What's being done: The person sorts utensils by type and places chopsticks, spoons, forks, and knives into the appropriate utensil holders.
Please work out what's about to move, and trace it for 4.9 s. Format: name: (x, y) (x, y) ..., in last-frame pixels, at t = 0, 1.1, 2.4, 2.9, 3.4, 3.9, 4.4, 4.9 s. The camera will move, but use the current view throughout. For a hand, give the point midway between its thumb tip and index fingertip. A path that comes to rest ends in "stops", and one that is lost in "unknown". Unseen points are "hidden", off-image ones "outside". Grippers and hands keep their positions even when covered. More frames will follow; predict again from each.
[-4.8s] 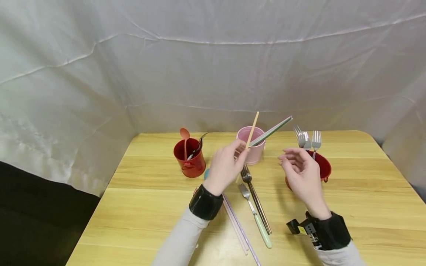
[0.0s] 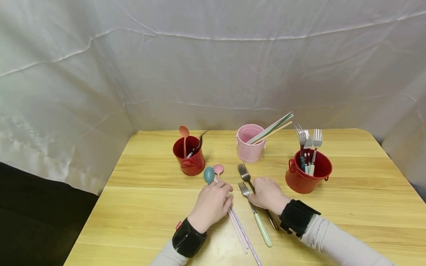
black fork: (258, 195) hidden (348, 137) (331, 146) (322, 153) (312, 151) stops
left hand: (233, 193) (241, 173) (256, 176) (257, 177) (256, 177) (256, 177) (247, 173) (237, 171)

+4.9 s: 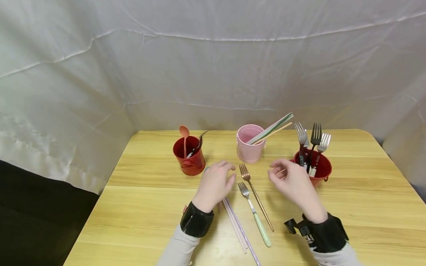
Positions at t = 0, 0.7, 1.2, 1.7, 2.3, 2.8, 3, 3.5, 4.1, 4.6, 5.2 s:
fork with pale green handle: (255, 213) (255, 213) (255, 213) (254, 213) (255, 208) (259, 199) (263, 190) (271, 174) (309, 155) (343, 144) (335, 148)
left hand: (237, 171) (234, 184) (231, 197) (229, 200) (229, 198) (232, 191) (235, 187) (247, 175) (266, 169) (277, 171) (276, 174)
right hand: (272, 171) (252, 194) (252, 207) (250, 209) (255, 205) (259, 193) (262, 187) (271, 170) (308, 152) (340, 142) (333, 145)

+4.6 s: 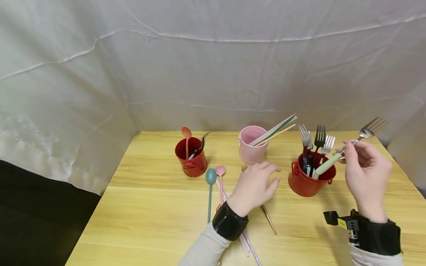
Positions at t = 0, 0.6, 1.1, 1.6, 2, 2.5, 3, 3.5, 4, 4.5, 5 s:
fork with pale green handle: (349, 147) (341, 151) (325, 159) (319, 158) (315, 156) stops
left hand: (280, 174) (279, 176) (278, 177) (278, 177) (277, 177) (256, 172) (225, 179) (223, 190) stops
right hand: (345, 144) (338, 147) (325, 152) (324, 152) (328, 150) (300, 159) (266, 174) (258, 188) (260, 195) stops

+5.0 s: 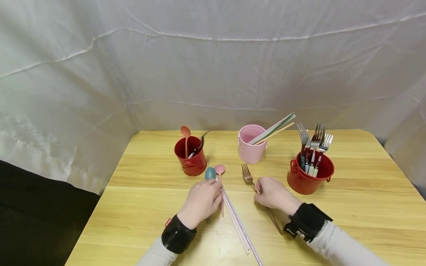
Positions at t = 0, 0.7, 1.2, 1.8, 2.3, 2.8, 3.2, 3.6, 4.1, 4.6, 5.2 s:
gold fork: (262, 198) (272, 182) (301, 162) (348, 135) (347, 134) (324, 147) (315, 155) (311, 154) stops
left hand: (223, 190) (237, 176) (257, 173) (272, 177) (272, 179) (271, 180) (269, 181) (260, 180) (232, 178) (213, 181) (211, 188)
right hand: (260, 195) (272, 179) (301, 161) (344, 138) (343, 138) (324, 149) (322, 152) (316, 155) (279, 166) (253, 176) (246, 180)

